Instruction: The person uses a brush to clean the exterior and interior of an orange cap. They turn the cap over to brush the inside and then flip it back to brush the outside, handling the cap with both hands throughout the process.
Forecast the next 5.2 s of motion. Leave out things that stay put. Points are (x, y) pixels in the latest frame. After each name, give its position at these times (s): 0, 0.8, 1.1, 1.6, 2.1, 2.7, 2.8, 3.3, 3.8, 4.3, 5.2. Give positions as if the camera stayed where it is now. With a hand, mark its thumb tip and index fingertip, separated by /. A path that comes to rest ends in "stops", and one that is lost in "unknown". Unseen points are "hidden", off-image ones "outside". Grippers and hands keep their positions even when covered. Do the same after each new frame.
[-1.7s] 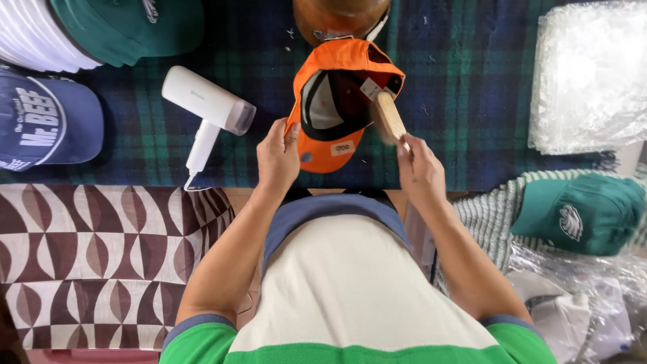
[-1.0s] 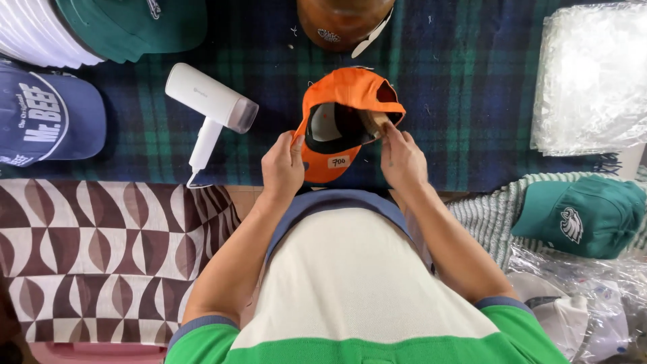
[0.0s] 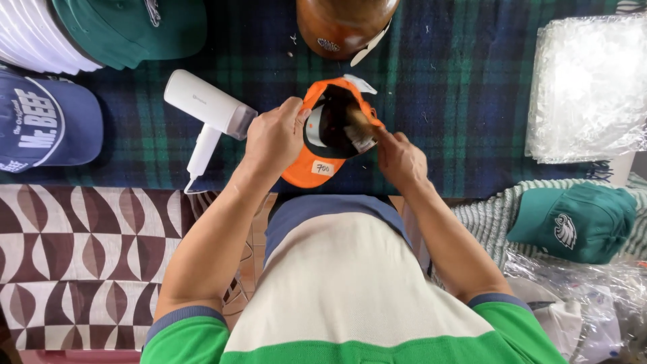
orange cap: (332, 131) (326, 130) (342, 112) (334, 121) (324, 109) (327, 110) (329, 113) (319, 115) (331, 116) (330, 113) (316, 114)
wooden brush: (362, 125) (365, 125) (341, 123) (340, 135) (364, 133) (367, 106) (343, 116) (329, 126) (366, 120) (339, 124) (361, 130)
left hand: (307, 114)/(296, 123) (296, 156)/(278, 142) (303, 125)/(303, 129) (301, 127)/(302, 136) (281, 111)/(285, 124) (287, 120)/(289, 125) (288, 119)/(290, 123) (280, 113)/(280, 127) (294, 116)/(295, 132) (289, 114)/(289, 127) (281, 118)/(278, 138)
right hand: (379, 144)/(375, 129) (376, 141)/(377, 134) (360, 150)/(354, 138) (357, 157)/(353, 146) (378, 159)/(377, 146) (378, 142)/(379, 120) (357, 151)/(354, 136) (342, 162)/(341, 141) (380, 152)/(377, 130) (354, 155)/(351, 135) (376, 153)/(375, 137)

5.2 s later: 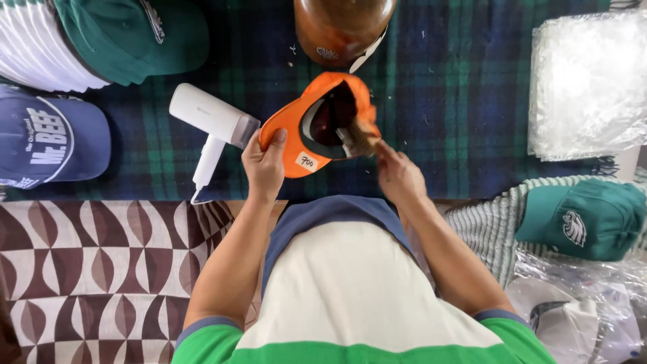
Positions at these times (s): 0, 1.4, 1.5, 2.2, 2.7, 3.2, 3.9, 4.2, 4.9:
orange cap: (319, 123) (335, 130) (343, 128) (339, 126) (336, 124) (341, 136) (323, 133) (309, 131) (323, 115)
wooden brush: (364, 138) (365, 107) (360, 115) (357, 139) (337, 146) (374, 120) (344, 136) (375, 115) (383, 44)
left hand: (286, 128)/(284, 148) (311, 160)/(301, 153) (314, 156)/(308, 150) (315, 160)/(308, 156) (309, 160)/(305, 155) (302, 158)/(302, 158) (304, 124)/(298, 128) (290, 122)/(285, 124) (298, 133)/(305, 135)
right hand: (380, 160)/(378, 144) (378, 135)/(376, 119) (378, 143)/(377, 126) (370, 165)/(368, 150) (352, 166)/(350, 157) (381, 143)/(383, 128) (358, 162)/(357, 137) (375, 144)/(382, 136) (363, 85)/(376, 86)

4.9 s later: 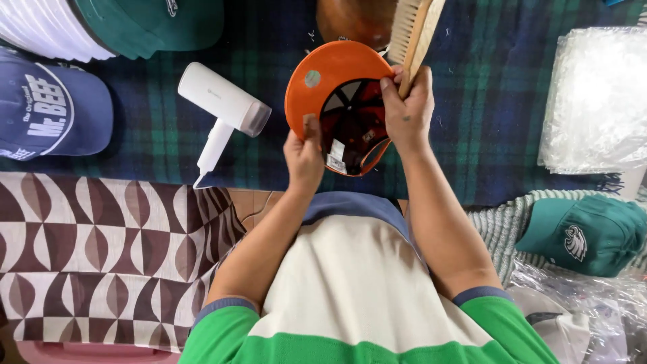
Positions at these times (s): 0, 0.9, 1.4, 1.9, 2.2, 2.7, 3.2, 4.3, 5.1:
orange cap: (342, 106) (349, 92) (348, 99) (361, 99) (364, 97) (358, 96) (360, 106) (368, 92) (370, 101)
wooden brush: (414, 36) (341, 147) (354, 138) (364, 113) (362, 113) (331, 157) (354, 136) (349, 149) (354, 157)
left hand: (313, 123)/(320, 126) (311, 113)/(316, 105) (321, 85)/(319, 79) (349, 71)/(355, 65) (348, 61)/(356, 71) (337, 61)/(347, 43) (353, 66)/(372, 57) (344, 61)/(356, 39) (342, 75)/(350, 50)
right hand: (387, 78)/(401, 81) (357, 173)/(355, 156) (376, 167)/(373, 151) (381, 142)/(376, 120) (380, 143)/(377, 121) (349, 177)/(340, 161) (388, 158)/(369, 146) (362, 167)/(353, 148) (369, 168)/(349, 153)

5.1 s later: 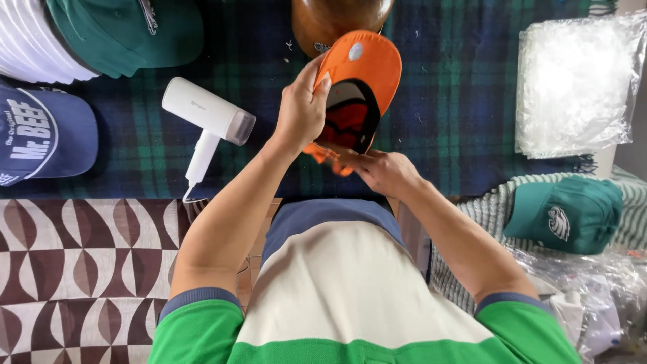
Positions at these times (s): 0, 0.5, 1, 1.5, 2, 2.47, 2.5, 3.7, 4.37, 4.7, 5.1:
orange cap: (354, 99) (354, 106) (353, 107) (350, 110) (352, 111) (359, 101) (357, 96) (338, 96) (332, 133) (352, 124) (343, 121)
wooden brush: (344, 157) (332, 163) (342, 141) (351, 151) (353, 130) (355, 146) (354, 149) (346, 148) (356, 144) (338, 133) (334, 140)
left hand: (325, 76)/(331, 53) (329, 83)/(330, 58) (335, 71)/(342, 49) (330, 72)/(342, 51) (333, 74)/(343, 54) (335, 74)/(338, 48) (334, 72)/(337, 46) (294, 93)/(284, 73) (299, 153)/(287, 139) (316, 155)/(313, 150) (307, 153)/(306, 148)
right hand: (359, 167)/(339, 153) (363, 177)/(354, 163) (365, 163)/(353, 148) (369, 170)/(359, 169) (380, 155)/(361, 132) (373, 163)/(364, 146) (370, 171)/(359, 155) (365, 171)/(368, 156) (372, 170)/(373, 154) (350, 160)/(345, 156) (343, 164)/(347, 153)

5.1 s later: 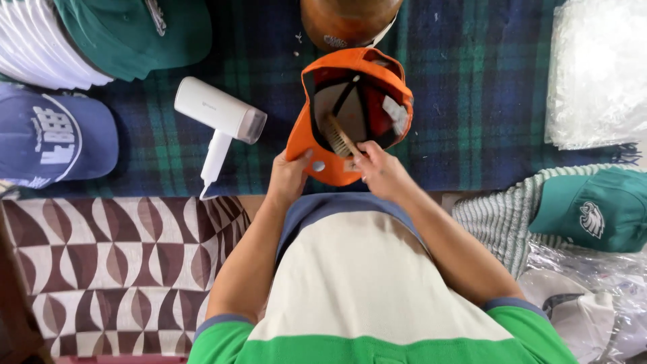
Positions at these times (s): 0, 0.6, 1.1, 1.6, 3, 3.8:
orange cap: (349, 115) (354, 120) (346, 124) (330, 128) (331, 95) (333, 93)
wooden brush: (340, 136) (339, 134) (342, 135) (360, 122) (407, 74) (357, 120)
left hand: (313, 149)/(312, 144) (319, 150)/(317, 147) (312, 136)/(310, 130) (306, 124)/(303, 121) (300, 111)/(303, 103) (297, 105)/(307, 108)
right hand: (350, 160)/(353, 149) (353, 162)/(356, 151) (357, 153)/(354, 144) (376, 144)/(378, 130) (390, 103)/(397, 104) (368, 144)/(367, 130)

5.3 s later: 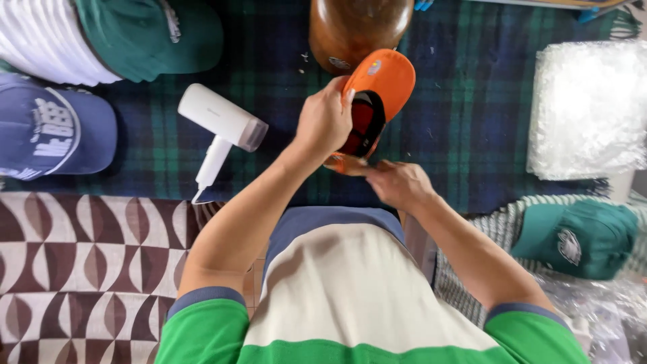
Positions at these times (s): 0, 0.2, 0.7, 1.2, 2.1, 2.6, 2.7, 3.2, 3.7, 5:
orange cap: (368, 107) (364, 111) (357, 100) (328, 102) (371, 149) (373, 152) (372, 149) (374, 141) (367, 138) (343, 132)
wooden brush: (352, 165) (366, 126) (341, 156) (409, 129) (356, 114) (356, 105) (374, 96) (325, 138) (332, 171) (372, 150)
left hand: (350, 90)/(352, 80) (345, 90)/(349, 83) (326, 83)/(327, 74) (281, 108)/(283, 99) (341, 168)/(335, 150) (343, 172)/(336, 151) (341, 172)/(334, 151) (339, 172)/(326, 152) (304, 145)/(315, 144) (295, 142)/(295, 135)
right hand: (370, 175)/(365, 177) (385, 153)/(376, 141) (355, 176)/(357, 167) (410, 166)/(426, 149) (367, 142)/(375, 125) (367, 134)/(375, 116) (381, 130)/(393, 113) (342, 158)/(344, 146) (354, 182)/(351, 166) (383, 166)/(388, 160)

